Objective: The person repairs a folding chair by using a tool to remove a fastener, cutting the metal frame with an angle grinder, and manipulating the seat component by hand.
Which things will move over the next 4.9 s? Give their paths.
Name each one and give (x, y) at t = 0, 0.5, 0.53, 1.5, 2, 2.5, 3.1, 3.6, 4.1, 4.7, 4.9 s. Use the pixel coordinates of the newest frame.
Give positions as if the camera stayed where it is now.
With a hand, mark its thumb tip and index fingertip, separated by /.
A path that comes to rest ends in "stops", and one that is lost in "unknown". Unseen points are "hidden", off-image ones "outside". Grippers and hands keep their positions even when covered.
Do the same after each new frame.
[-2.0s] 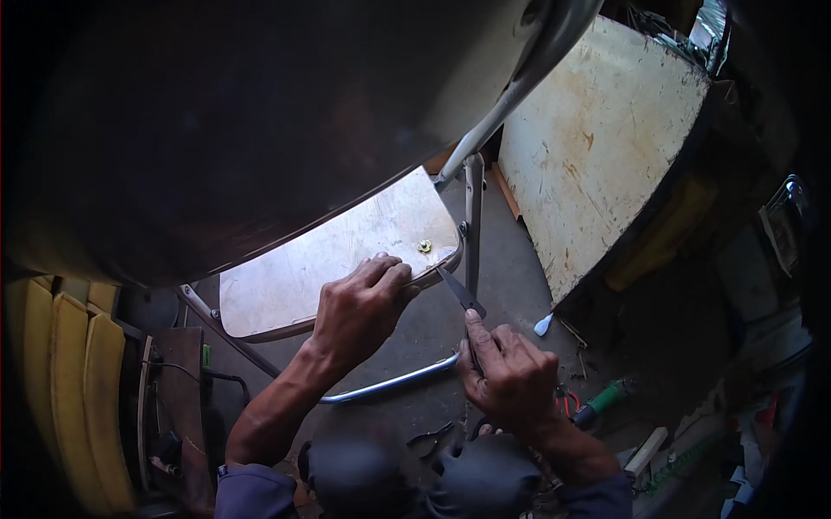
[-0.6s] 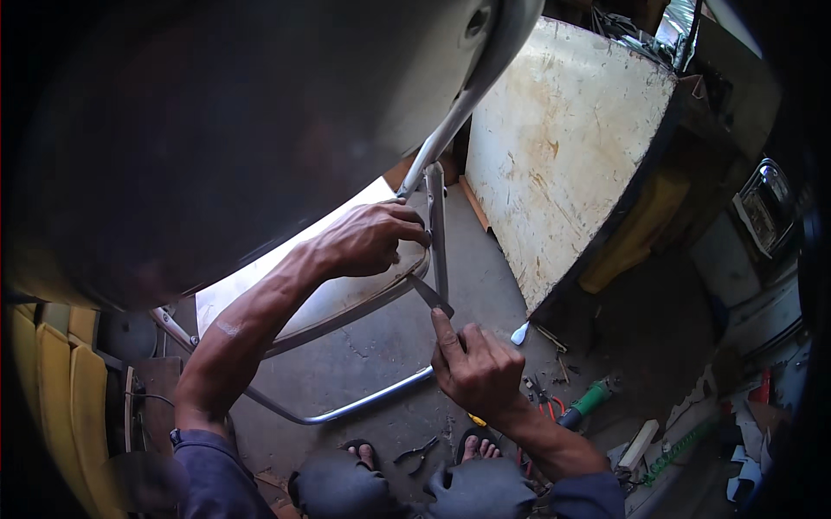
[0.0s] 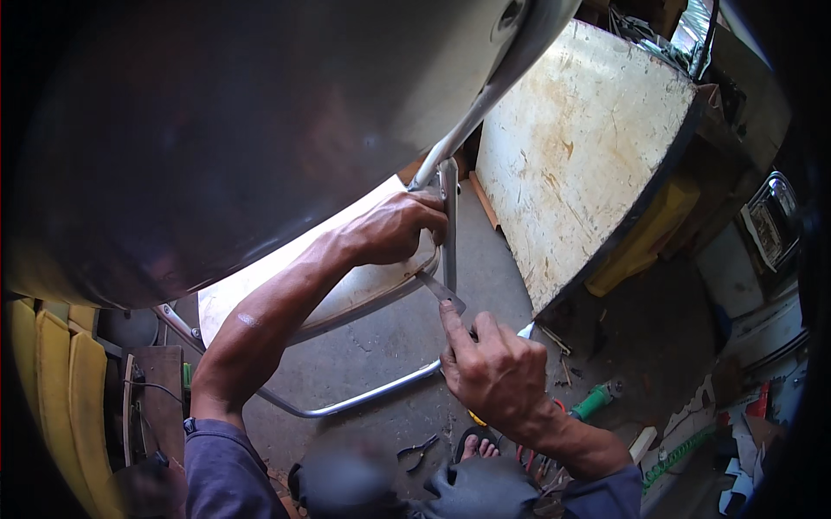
metal folding chair with wooden seat: (325, 272) (313, 252) (313, 251) (322, 259) (317, 258) (318, 259) (318, 259) (310, 268) (304, 271) stops
flat metal knife: (448, 300) (433, 289) (432, 288) (472, 270) (457, 254) (457, 256) (461, 256) (459, 250) (474, 274) (442, 294) (441, 296)
left hand: (412, 230)/(440, 238) (406, 218)/(433, 229) (405, 219)/(433, 229) (389, 226)/(433, 218) (401, 219)/(432, 221) (404, 223)/(431, 224) (402, 219)/(433, 222) (399, 220)/(433, 225) (404, 220)/(439, 227) (413, 221)/(437, 223) (412, 218)/(436, 219)
right hand: (456, 348)/(453, 307) (445, 330)/(444, 288) (444, 330)/(442, 290) (493, 310)/(483, 274) (482, 281)/(449, 252) (471, 270)/(435, 248) (482, 266)/(472, 254) (489, 268)/(483, 261) (496, 313)/(498, 298) (459, 344)/(466, 328) (449, 340)/(459, 324)

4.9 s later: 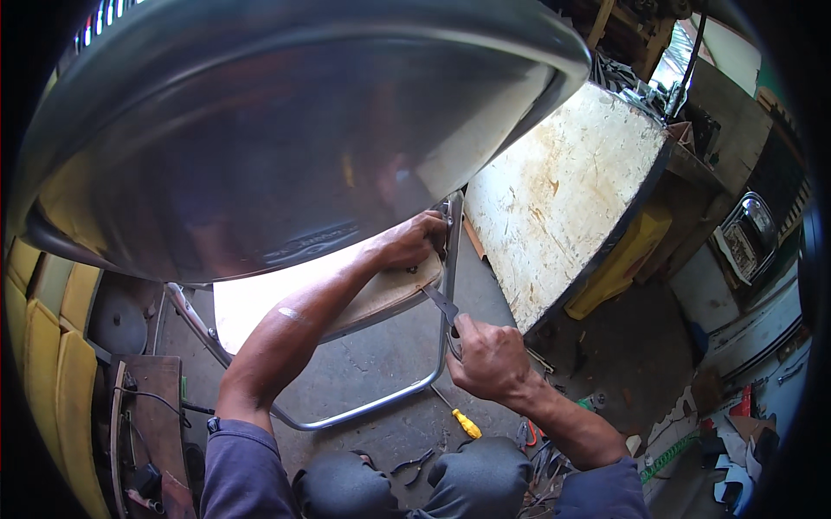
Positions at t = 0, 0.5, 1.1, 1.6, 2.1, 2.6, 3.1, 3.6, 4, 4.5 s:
metal folding chair with wooden seat: (331, 279) (327, 282) (359, 265) (352, 273) (396, 246) stops
flat metal knife: (449, 311) (468, 329) hidden hidden hidden hidden hidden hidden hidden hidden
green angle grinder: (587, 405) (587, 405) (578, 418) (589, 420) (609, 395) (609, 360) (577, 304) (554, 255) (551, 255) (558, 258)
left hand: (422, 243)/(443, 245) (417, 245)/(439, 251) (293, 383)/(302, 358) (224, 350)/(248, 335) (451, 463)/(454, 442) (558, 437)/(568, 390) (580, 387)/(576, 369) (577, 308)/(586, 339) (575, 306)/(581, 344) (579, 312)/(577, 348)
right hand: (456, 350)/(466, 336) (487, 373)/(491, 355) (575, 417)/(588, 422) (582, 423)/(584, 420) (588, 410)/(603, 378) (621, 354)/(600, 337) (555, 300)/(590, 271) (532, 240)/(546, 225) (532, 224)/(541, 226) (540, 227)/(546, 227)

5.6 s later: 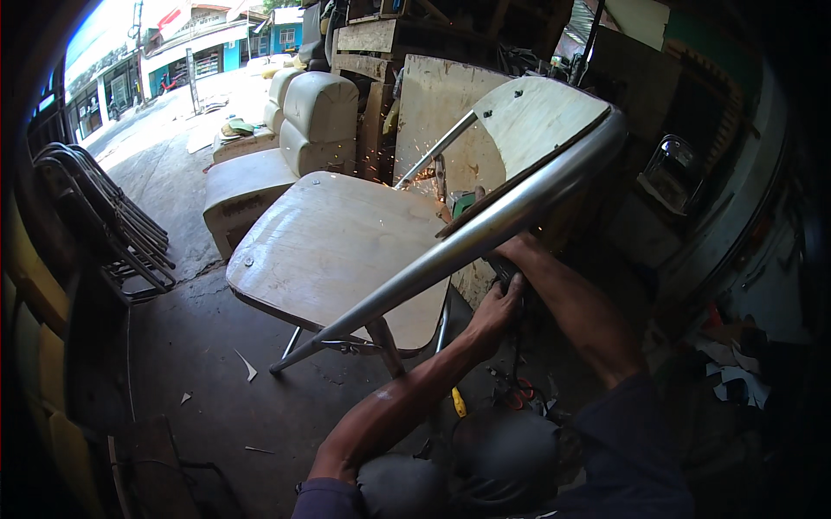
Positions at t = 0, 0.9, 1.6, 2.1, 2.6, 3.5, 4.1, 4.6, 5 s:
green angle grinder: (484, 228) (482, 228) (479, 229) (479, 228) (479, 227) (475, 227) stops
right hand: (466, 234)/(482, 200) (475, 239)/(480, 217) (472, 240)/(474, 220) (472, 239)/(476, 224) (468, 239)/(475, 223) (467, 239)/(471, 224) (455, 236)/(458, 194) (456, 219)/(464, 203) (458, 224)/(458, 206)

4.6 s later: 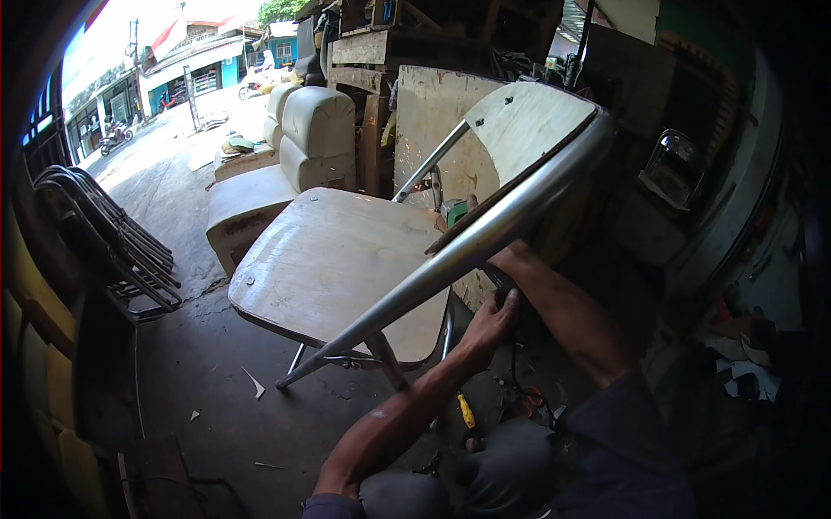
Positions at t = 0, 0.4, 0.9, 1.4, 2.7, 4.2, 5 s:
right hand: (458, 230)/(466, 212) (460, 234)/(461, 216) (464, 238)/(472, 219) (475, 246)/(476, 233) (471, 246)/(470, 228) (466, 245)/(466, 222) (467, 244)/(468, 221)

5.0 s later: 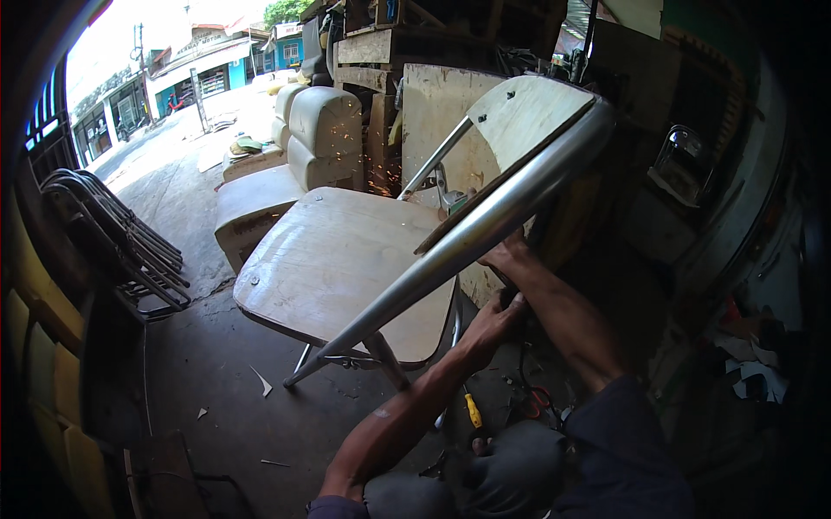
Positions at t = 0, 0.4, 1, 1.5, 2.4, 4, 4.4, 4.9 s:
green angle grinder: (476, 231) (474, 233) (475, 233) (475, 228) (483, 240) (563, 344) (571, 350) (587, 366)
left hand: (527, 292)/(519, 298) (525, 294)/(521, 298) (528, 295)/(523, 299) (522, 292)/(519, 296) (525, 296)/(517, 295) (531, 396)/(549, 362) (544, 397)/(568, 370) (445, 451)/(451, 439)
right hand: (470, 242)/(471, 218) (469, 243)/(471, 218) (472, 243)/(475, 219) (473, 240)/(476, 214) (476, 243)/(477, 208) (559, 348)/(545, 344) (573, 359)/(558, 352) (583, 365)/(574, 371)

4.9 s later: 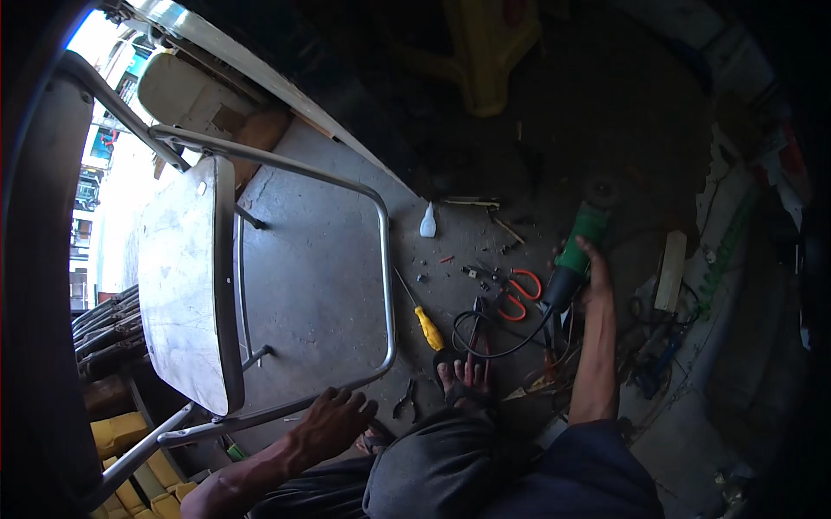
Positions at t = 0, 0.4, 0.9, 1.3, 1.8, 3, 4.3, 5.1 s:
green angle grinder: (583, 243) (590, 211) (602, 210) (595, 214) stops
small metal nut: (422, 276) (422, 276) (422, 276) (418, 272) (412, 310) hidden (307, 418) (256, 448)
small metal screw: hidden hidden hidden hidden hidden hidden (497, 216) (302, 344)
left hand: (366, 426)/(374, 406) (344, 455)/(347, 433) (421, 346)/(422, 329) (421, 281)/(420, 278) (410, 307)/(412, 304) (293, 408)/(292, 399) (308, 424)/(303, 415) (268, 455)/(253, 445)
right hand: (579, 235)/(569, 238) (580, 199)/(590, 197) (596, 218)/(615, 213) (503, 342)/(508, 325) (515, 266)/(516, 258) (598, 360)/(604, 351) (501, 218)/(500, 208) (309, 343)/(305, 341)

